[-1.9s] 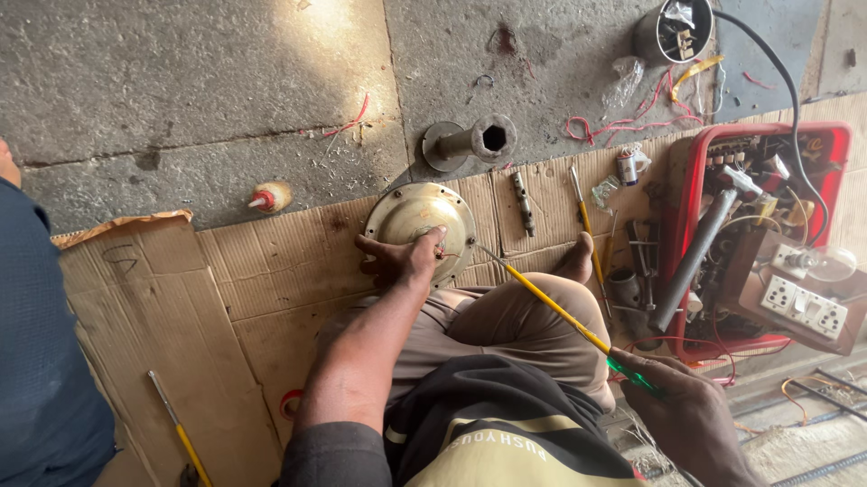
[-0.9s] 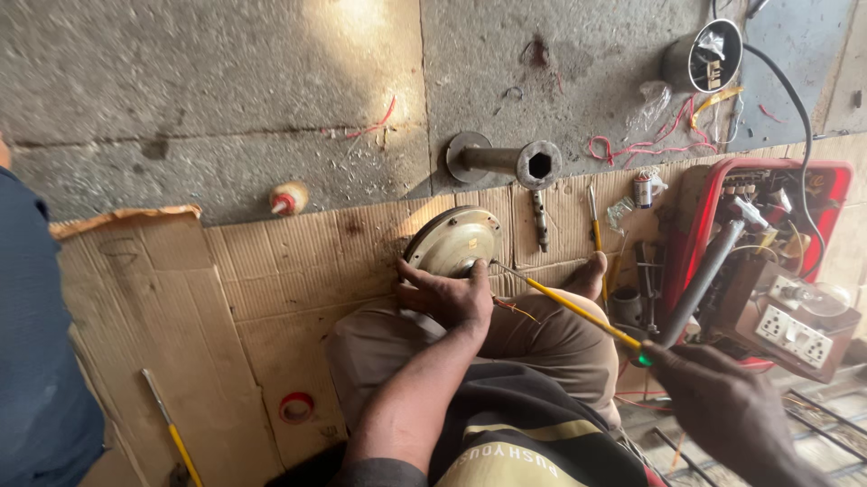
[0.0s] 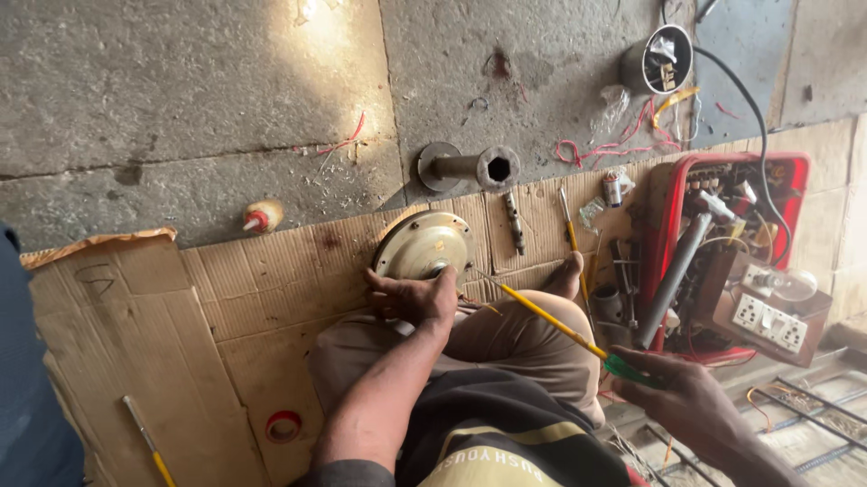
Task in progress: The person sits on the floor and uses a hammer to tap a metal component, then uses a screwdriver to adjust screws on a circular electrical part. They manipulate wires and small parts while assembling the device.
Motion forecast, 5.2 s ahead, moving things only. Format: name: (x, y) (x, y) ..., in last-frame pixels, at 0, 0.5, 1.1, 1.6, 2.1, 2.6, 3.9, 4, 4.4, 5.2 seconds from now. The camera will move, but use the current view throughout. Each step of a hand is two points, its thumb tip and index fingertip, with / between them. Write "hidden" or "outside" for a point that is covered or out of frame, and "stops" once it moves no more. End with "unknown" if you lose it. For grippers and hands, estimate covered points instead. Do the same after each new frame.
long yellow screwdriver with green handle: (565, 329) (562, 334) (560, 338) (560, 337) (563, 340) (563, 345) (559, 322) (561, 331) (579, 351) (551, 373)
left hand: (447, 265)/(358, 269) (446, 267)/(359, 271) (445, 270)/(357, 274) (445, 267)/(358, 272) (451, 270)/(363, 272) (443, 270)/(357, 273) (442, 257)/(353, 260) (446, 259)/(357, 262) (456, 270)/(368, 271) (445, 288)/(357, 290)
right hand: (610, 380)/(606, 349) (628, 368)/(613, 361) (626, 376)/(608, 371) (623, 375)/(612, 373) (626, 430)/(605, 390) (654, 421)/(608, 400) (623, 394)/(618, 343) (632, 411)/(616, 353) (661, 444)/(633, 401) (620, 474)/(610, 444)

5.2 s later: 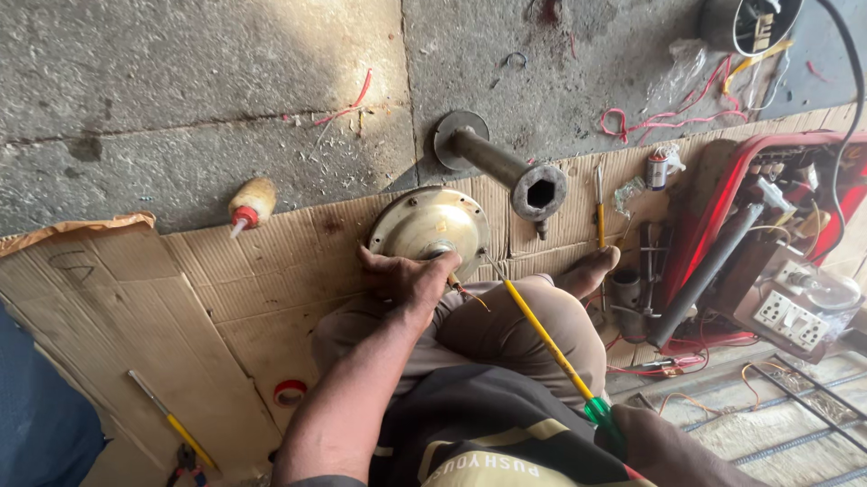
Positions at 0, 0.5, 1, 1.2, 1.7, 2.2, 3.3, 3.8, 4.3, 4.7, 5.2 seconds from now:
round cream metal fan motor: (429, 235) (427, 234) (426, 236) (424, 236) (420, 237) (420, 231) (413, 213) (425, 209) (487, 263) (451, 224) (422, 230)
long yellow screwdriver with green handle: (557, 352) (556, 350) (558, 349) (557, 349) (553, 349) (581, 353) (608, 219) stops
left hand: (455, 258)/(360, 252) (455, 251)/(361, 244) (454, 253)/(357, 243) (452, 252)/(357, 242) (447, 255)/(353, 244) (451, 239)/(378, 236) (413, 227)/(375, 200) (474, 215)/(462, 222) (516, 269)/(505, 282) (515, 216)/(499, 232) (463, 244)/(453, 257)
right hand: (612, 454)/(605, 421) (597, 451)/(598, 424) (601, 453)/(602, 439) (590, 453)/(597, 445) (590, 464)/(588, 446) (637, 447)/(593, 404) (583, 319)/(578, 303) (474, 227)/(444, 234) (378, 306)/(370, 275) (532, 276)/(527, 261) (620, 288)/(605, 279)

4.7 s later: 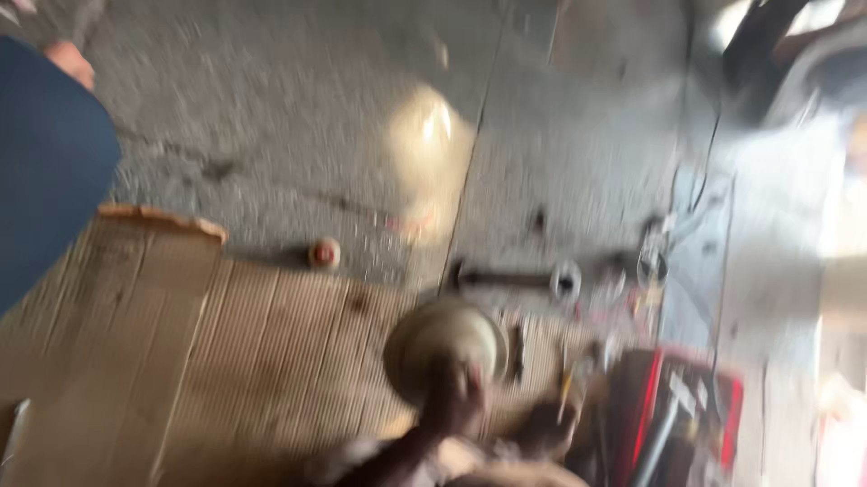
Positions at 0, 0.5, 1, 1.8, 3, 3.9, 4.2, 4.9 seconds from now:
round cream metal fan motor: (444, 354) (416, 355) (389, 357) (386, 361) (390, 368) stops
left hand: (501, 357)/(487, 367) (448, 379)/(440, 386) (415, 377)/(396, 387) (404, 380)/(381, 388) (408, 388)/(389, 397) (418, 393)/(397, 403) stops
right hand: (499, 434)/(490, 426) (572, 476)/(554, 471) outside outside outside outside stops

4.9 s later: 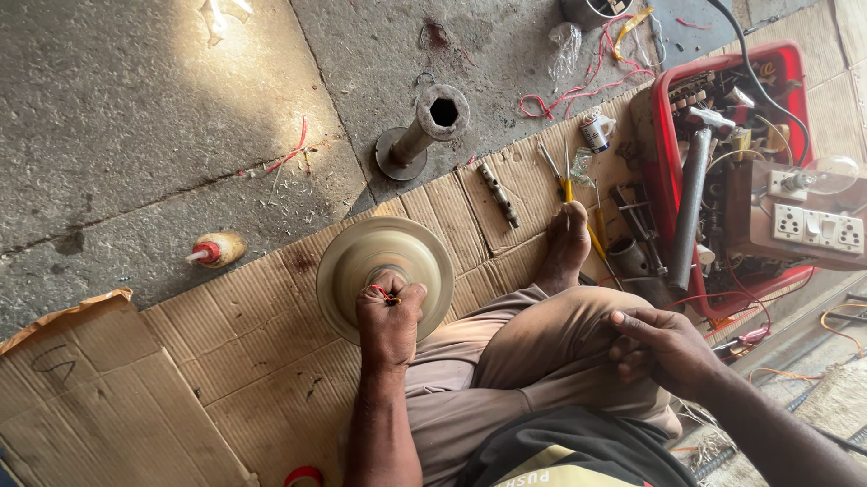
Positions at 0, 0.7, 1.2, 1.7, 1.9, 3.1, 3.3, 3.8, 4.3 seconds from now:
round cream metal fan motor: (385, 280) (384, 279) (385, 279) (391, 285) (398, 289) (452, 300) (452, 309) (452, 313) (449, 316)
left hand: (419, 287)/(401, 308) (418, 287)/(400, 309) (419, 287)/(402, 308) (423, 294)/(406, 316) (424, 298)/(403, 323) (413, 248)/(420, 235) (417, 260)/(428, 244) (446, 252)/(390, 233) (426, 266)/(412, 253)
right hand: (623, 315)/(614, 328) (624, 312)/(614, 327) (622, 308)/(612, 321) (501, 234)/(465, 254) (478, 230)/(428, 263) (461, 315)/(444, 331) (457, 337)/(442, 361) (459, 334)/(446, 361) (591, 245)/(565, 237)

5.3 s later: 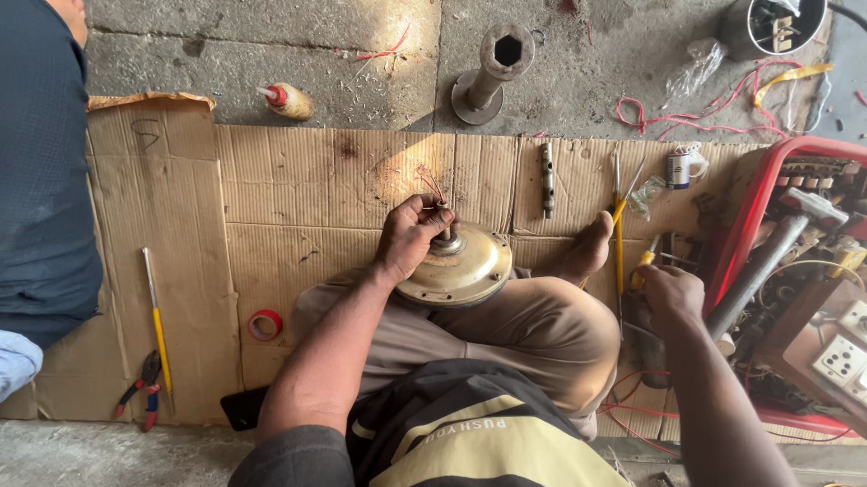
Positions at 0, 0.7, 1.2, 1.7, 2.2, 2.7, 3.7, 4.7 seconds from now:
small yellow-handled screwdriver: (643, 265) (518, 248) (484, 247) (472, 249) (480, 245) (485, 240) (483, 236) hidden
right hand: (637, 261)/(639, 264) (520, 244)/(514, 229) (481, 253)/(479, 237) (467, 252)/(475, 234) (478, 253)/(473, 232) (482, 249)/(476, 230) (478, 243)/(470, 224) (449, 219)/(446, 233)

